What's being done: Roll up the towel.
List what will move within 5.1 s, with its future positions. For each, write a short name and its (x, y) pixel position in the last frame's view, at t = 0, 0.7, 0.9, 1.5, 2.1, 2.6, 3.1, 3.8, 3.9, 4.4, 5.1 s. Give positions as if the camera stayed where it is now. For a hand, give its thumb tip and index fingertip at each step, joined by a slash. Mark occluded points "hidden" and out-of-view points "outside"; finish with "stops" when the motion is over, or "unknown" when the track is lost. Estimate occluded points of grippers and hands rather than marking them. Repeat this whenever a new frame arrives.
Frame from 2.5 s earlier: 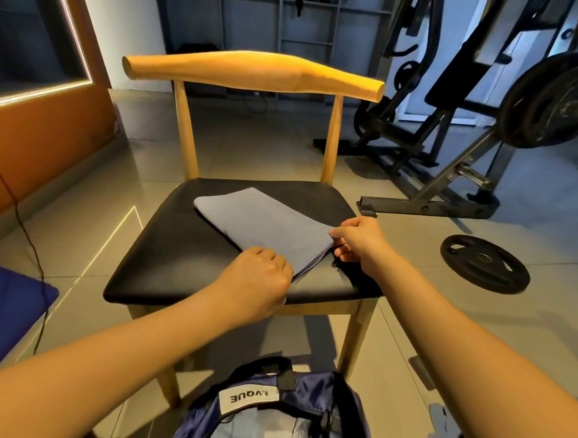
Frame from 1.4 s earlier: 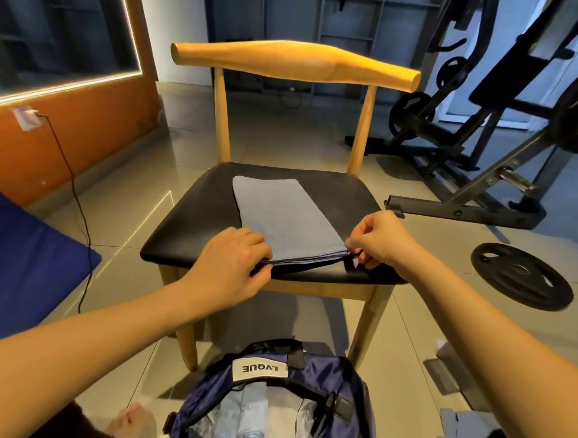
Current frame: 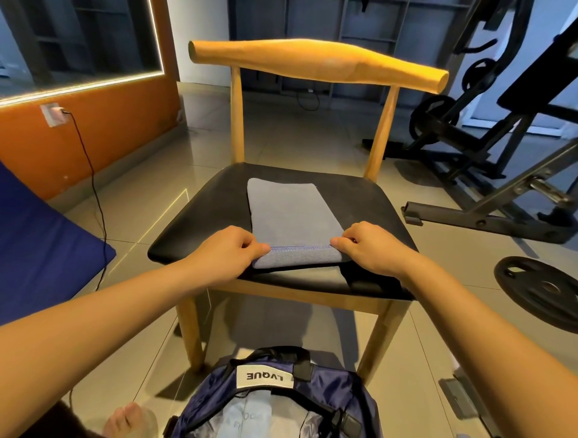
left hand: (266, 244)/(251, 263) (275, 269)/(277, 261) (277, 261)/(279, 249) (259, 236)/(255, 241) (268, 250)/(265, 232) (259, 231)/(254, 239) (251, 217)/(250, 224) (260, 224)/(261, 211) (260, 221)/(264, 216) (263, 234)/(266, 214) (259, 215)/(262, 209)
right hand: (330, 238)/(348, 260) (336, 242)/(340, 246) (332, 259)/(337, 249) (328, 235)/(343, 251) (322, 249)/(323, 236) (324, 238)/(323, 223) (326, 222)/(339, 246) (313, 230)/(317, 220) (310, 245)/(312, 226) (317, 217)/(324, 230) (317, 215)/(315, 216)

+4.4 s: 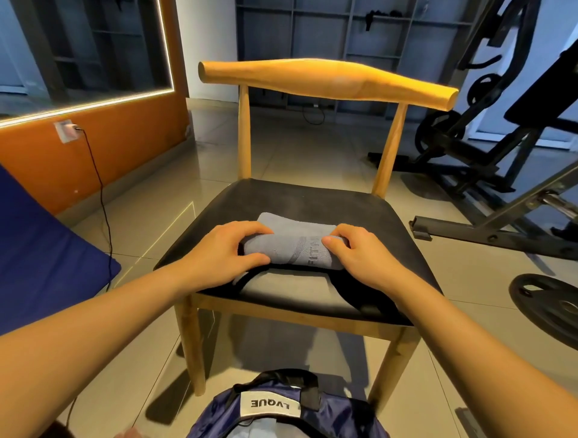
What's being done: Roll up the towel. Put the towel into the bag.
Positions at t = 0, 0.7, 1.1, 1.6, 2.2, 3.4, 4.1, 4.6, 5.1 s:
blue-grey towel: (293, 243) (294, 248) (293, 252) (290, 250) (292, 251) (343, 353) outside (290, 423) (287, 430)
navy duffel bag: (287, 413) (287, 413) (287, 413) (287, 413) (287, 413) (287, 413) outside outside outside
left hand: (270, 255)/(273, 233) (266, 235)/(269, 229) (274, 251)/(275, 230) (271, 241)/(270, 236) (274, 242)/(271, 236) (330, 297)/(330, 305) (299, 400)/(298, 387) (307, 361)/(300, 362) (309, 376)/(297, 378)
right hand: (326, 237)/(332, 250) (325, 236)/(323, 235) (319, 241)/(312, 242) (313, 250)/(311, 248) (316, 241)/(318, 254) (349, 336)/(337, 321) outside (293, 432)/(304, 414) outside/(298, 422)

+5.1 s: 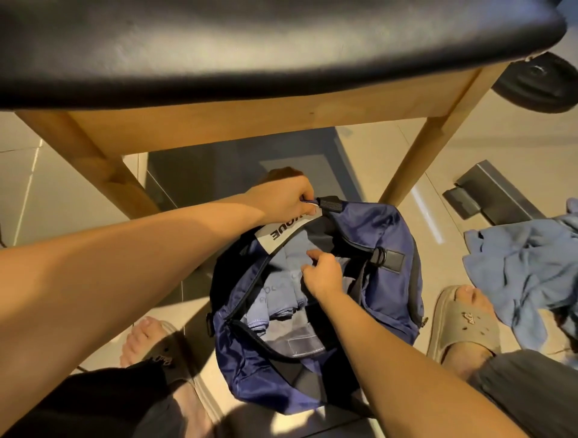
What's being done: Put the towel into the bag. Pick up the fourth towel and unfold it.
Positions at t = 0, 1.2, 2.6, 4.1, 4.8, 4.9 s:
navy duffel bag: (314, 305) (306, 332) (299, 225) stops
left hand: (316, 208)/(303, 214) (374, 203)/(364, 199) (512, 275)/(518, 281) unknown
right hand: (306, 270)/(308, 254) (421, 271)/(412, 284) outside unknown

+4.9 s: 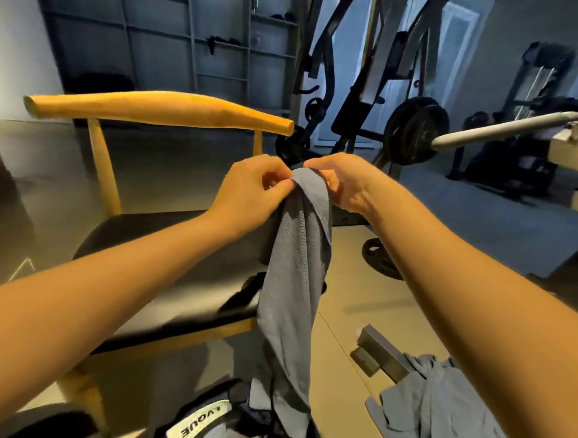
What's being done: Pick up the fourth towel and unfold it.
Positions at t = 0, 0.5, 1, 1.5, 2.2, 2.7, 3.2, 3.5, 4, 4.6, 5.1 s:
blue-grey towel: (294, 289) (242, 236) (202, 246) (171, 126) (195, 265) (207, 254) (222, 262) (221, 266) (217, 264) (226, 253) (230, 272)
left hand: (297, 180)/(294, 182) (234, 120)/(235, 123) (139, 104)/(142, 105) (64, 38)/(75, 31) (139, 247)/(130, 254) (129, 215)/(126, 221) (191, 250)/(186, 251) (182, 257)/(171, 247) (176, 231)/(177, 235) (193, 209)/(197, 209) (208, 236)/(208, 235)
right hand: (304, 168)/(303, 171) (245, 150)/(250, 166) (240, 243)/(243, 249) (234, 91)/(242, 104) (274, 233)/(276, 242) (280, 206)/(282, 210) (270, 264)/(286, 272) (281, 232)/(268, 229) (259, 243)/(254, 242) (245, 199)/(243, 210) (232, 253)/(224, 231)

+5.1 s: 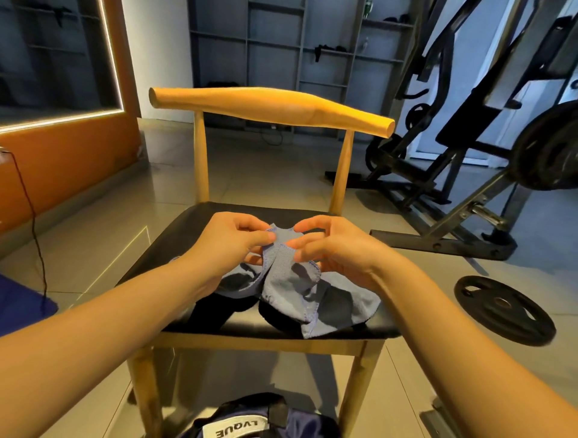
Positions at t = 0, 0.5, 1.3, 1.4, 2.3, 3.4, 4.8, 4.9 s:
blue-grey towel: (289, 282) (290, 271) (280, 260) (280, 262) (291, 268) (333, 301) (325, 332) (332, 327)
left hand: (273, 236)/(274, 236) (266, 207)/(269, 212) (278, 202)/(285, 201) (277, 201)/(287, 203) (291, 247)/(289, 242) (350, 257)/(347, 263) (301, 274)/(305, 277) (309, 277)/(313, 280)
right hand: (295, 261)/(292, 234) (368, 230)/(376, 243) (315, 201)/(317, 192) (309, 211)/(306, 204) (343, 213)/(332, 212) (399, 287)/(400, 307) (369, 252)/(370, 255) (372, 254)/(367, 259)

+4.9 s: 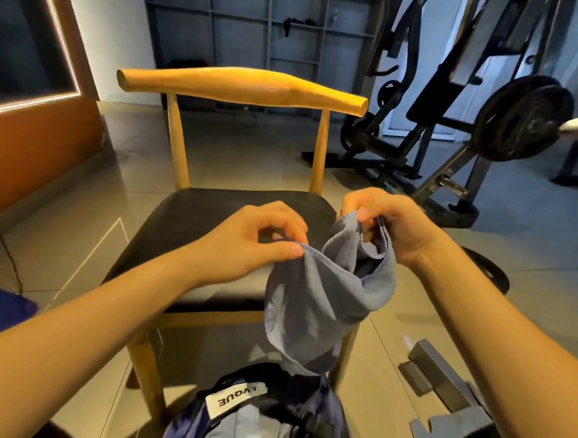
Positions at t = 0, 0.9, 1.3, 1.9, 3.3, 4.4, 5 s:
blue-grey towel: (323, 289) (333, 289) (331, 282) (332, 284) (324, 286) (334, 295) (312, 264)
left hand: (299, 249)/(303, 251) (308, 247)/(311, 244) (302, 249)/(303, 250) (305, 240)/(310, 239) (305, 231)/(303, 227) (307, 239)/(313, 224) (247, 200)/(243, 202)
right hand: (355, 222)/(350, 229) (321, 219)/(317, 225) (331, 211)/(328, 224) (339, 215)/(324, 224) (317, 225)/(318, 230) (322, 232)/(317, 234) (406, 175)/(403, 200)

